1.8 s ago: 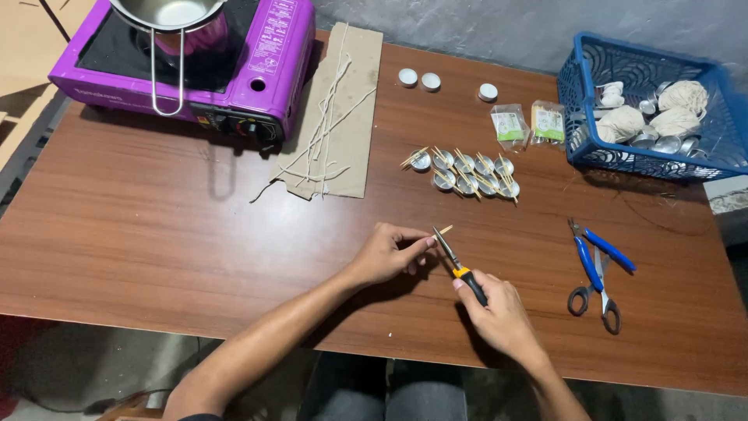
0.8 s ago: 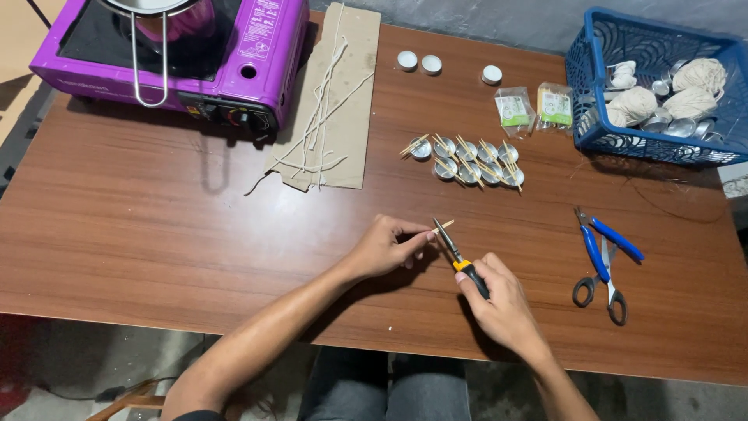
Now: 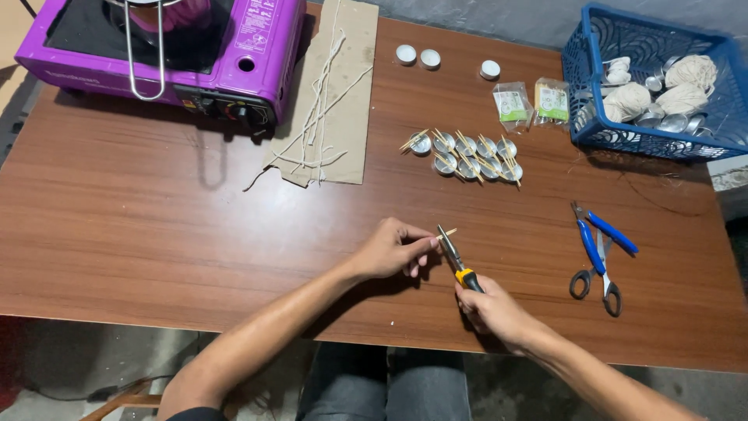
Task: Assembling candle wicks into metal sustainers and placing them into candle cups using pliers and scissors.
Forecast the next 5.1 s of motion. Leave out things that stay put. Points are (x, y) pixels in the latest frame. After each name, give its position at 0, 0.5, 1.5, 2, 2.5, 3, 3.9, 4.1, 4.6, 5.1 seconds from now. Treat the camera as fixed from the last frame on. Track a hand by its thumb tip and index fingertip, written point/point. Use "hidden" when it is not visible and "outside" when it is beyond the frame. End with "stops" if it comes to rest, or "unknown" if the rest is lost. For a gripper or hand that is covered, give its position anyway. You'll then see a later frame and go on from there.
yellow and black needle-nose pliers: (462, 271) (461, 272) (459, 271) (468, 266) (547, 245) (548, 230) (547, 223) stops
toothpick pair with clamped wick: (442, 236) (442, 237) (440, 238) (437, 231) (420, 208) (418, 201) (425, 209) (427, 211) (426, 207) (419, 205)
left hand: (435, 243)/(444, 239) (434, 243)/(442, 239) (431, 242)/(440, 242) (429, 237)/(435, 241) (411, 211)/(417, 226) (406, 205)/(407, 223) (417, 212)/(407, 232) (418, 214)/(411, 233) (417, 210)/(408, 230) (412, 208)/(401, 228)
right hand: (459, 301)/(455, 299) (468, 312)/(443, 288) (460, 302)/(453, 301) (477, 304)/(457, 285) (539, 258)/(556, 241) (538, 242)/(543, 217) (687, 122)/(681, 123) (661, 112)/(665, 105) (635, 119)/(651, 117) (694, 101)/(707, 93)

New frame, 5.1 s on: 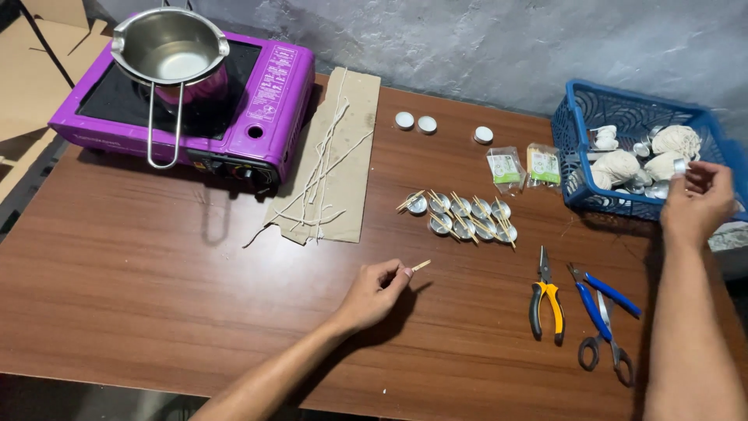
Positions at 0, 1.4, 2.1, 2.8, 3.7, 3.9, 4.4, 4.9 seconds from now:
toothpick pair with clamped wick: (416, 268) (431, 284) (439, 258) (437, 261) (415, 236) (417, 232) (418, 225) (418, 225)
small metal candle cup: (680, 167) (435, 259) (435, 259) (436, 261) (414, 236) (416, 232) (419, 225) (419, 225)
left hand: (410, 270)/(399, 290) (419, 285)/(406, 303) (411, 266)/(407, 280) (382, 240)/(390, 263) (363, 231)/(376, 257) (365, 230)/(377, 256) stops
right hand: (683, 171)/(695, 165) (441, 282)/(437, 279) (460, 264)/(456, 261) (443, 275)/(454, 256) (412, 248)/(427, 233) (418, 247)/(435, 233) (411, 264)/(416, 249) (412, 265)/(418, 243)

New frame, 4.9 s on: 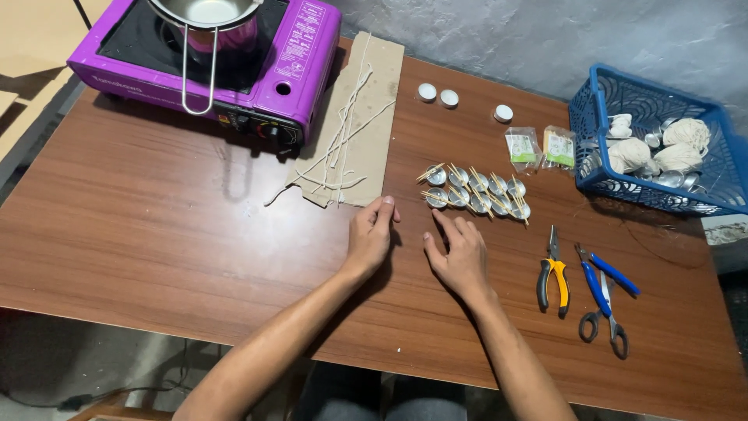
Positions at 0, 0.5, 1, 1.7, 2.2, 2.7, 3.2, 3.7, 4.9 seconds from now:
length of white wick string: (331, 186) (331, 186) (331, 186) (331, 186) (331, 186) (331, 186) (331, 186) (341, 192) (410, 249)
left hand: (394, 199)/(402, 224) (394, 198)/(402, 222) (393, 199)/(401, 222) (393, 199)/(402, 223) (402, 199)/(406, 227) (421, 232)/(413, 238) (347, 196)/(345, 186) (349, 192)/(349, 190) (437, 256)/(435, 247)
right hand: (426, 236)/(433, 215) (427, 237)/(433, 214) (426, 237)/(433, 212) (426, 237)/(434, 214) (429, 247)/(432, 229) (443, 274)/(444, 253) (461, 302)/(460, 293) (464, 302)/(462, 297) (464, 302)/(464, 303)

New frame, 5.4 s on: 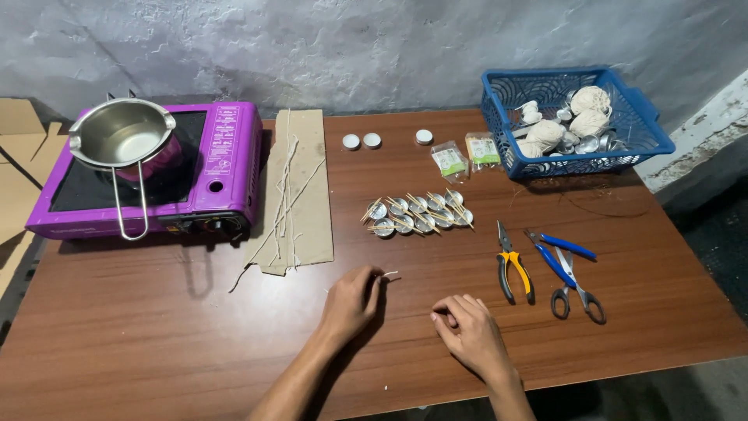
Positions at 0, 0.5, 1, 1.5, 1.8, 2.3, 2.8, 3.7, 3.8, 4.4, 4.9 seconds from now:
length of white wick string: (365, 281) (361, 282) (361, 283) (360, 281) (359, 283) (360, 282) (367, 277) (377, 279) (377, 280) (383, 283) (377, 280)
black-handled scissors: (570, 283) (570, 283) (570, 283) (584, 289) (605, 282) (628, 281) (537, 294) (410, 295) (409, 294) (414, 295) (427, 293)
left hand: (380, 279)/(381, 277) (375, 280)/(374, 276) (375, 281)/(375, 276) (374, 281)/(374, 274) (374, 280)/(374, 275) (375, 279)/(373, 275) (379, 271)/(380, 275) (389, 272)/(390, 272) (389, 272)/(388, 273) (401, 281)/(395, 281) (388, 275)/(386, 273)
right hand: (435, 316)/(435, 315) (437, 316)/(437, 316) (558, 308)/(593, 305) (578, 312)/(608, 308) (598, 305)/(630, 293) (641, 300)/(663, 299) (516, 328)/(506, 325) (399, 319)/(422, 332) (399, 319)/(424, 332) (404, 311)/(431, 337) (428, 298)/(444, 334)

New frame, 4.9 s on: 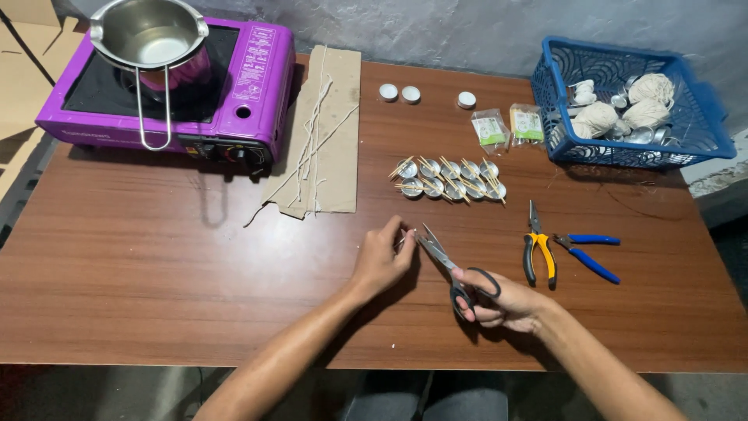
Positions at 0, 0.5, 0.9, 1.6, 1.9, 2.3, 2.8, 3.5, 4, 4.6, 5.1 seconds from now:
length of white wick string: (401, 241) (374, 222) (376, 222) (334, 198) (306, 187) hidden hidden hidden hidden hidden hidden
short white wick piece: hidden (453, 248) (448, 246) (451, 271) stops
black-handled scissors: (448, 263) (463, 268) (459, 266) (545, 266) (643, 265) (632, 269) stops
left hand: (412, 238)/(410, 235) (383, 216)/(385, 220) (385, 218)/(387, 222) (350, 202)/(349, 196) (315, 184)/(313, 185) (331, 190)/(327, 184) (335, 194)/(332, 193) (345, 195)/(342, 196) stops
right hand: (451, 267)/(460, 306) (478, 263)/(464, 312) (469, 264)/(457, 315) (529, 292)/(530, 265) (629, 294)/(653, 299) (620, 289)/(654, 306) (639, 281)/(662, 291) (528, 171)/(523, 152) (530, 154)/(527, 147) (528, 149)/(529, 149) (525, 148)/(524, 150)

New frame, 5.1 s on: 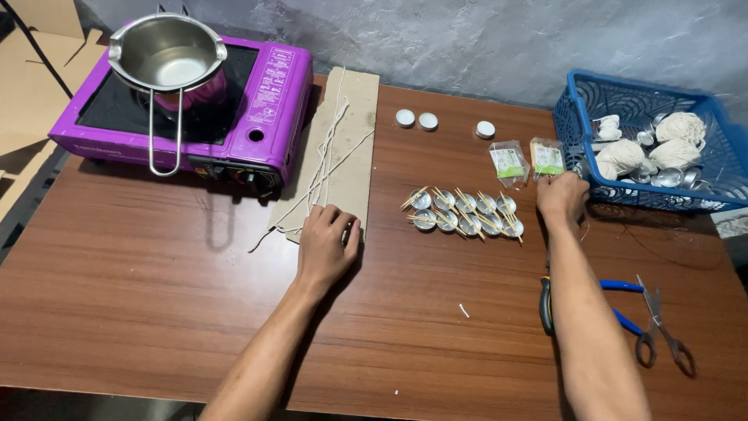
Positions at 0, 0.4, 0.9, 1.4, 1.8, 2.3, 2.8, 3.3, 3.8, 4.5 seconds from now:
short white wick piece: (464, 310) (464, 310) (464, 310) (464, 310) (464, 310) (464, 310) (464, 310) (459, 308) (462, 289) (461, 279)
pair of wooden toothpicks: hidden (550, 184) (538, 207) (446, 292) (440, 282) (437, 276) (436, 272) (431, 263) (434, 266) (443, 279)
left hand: (357, 222)/(354, 225) (357, 221)/(354, 223) (358, 223)/(356, 216) (415, 283)/(434, 270) (428, 291)/(434, 282) (425, 283)/(431, 275) (421, 279)/(425, 274) (412, 266)/(417, 263) (414, 272)/(417, 269) (423, 283)/(426, 280)
right hand: (545, 180)/(544, 183) (552, 194)/(566, 195) (547, 218)/(552, 228) (448, 293)/(451, 298) (453, 285)/(450, 284) (450, 275)/(447, 274) (452, 268)/(446, 272) (462, 311)/(468, 296) (465, 295)/(468, 292) (462, 282)/(464, 280)

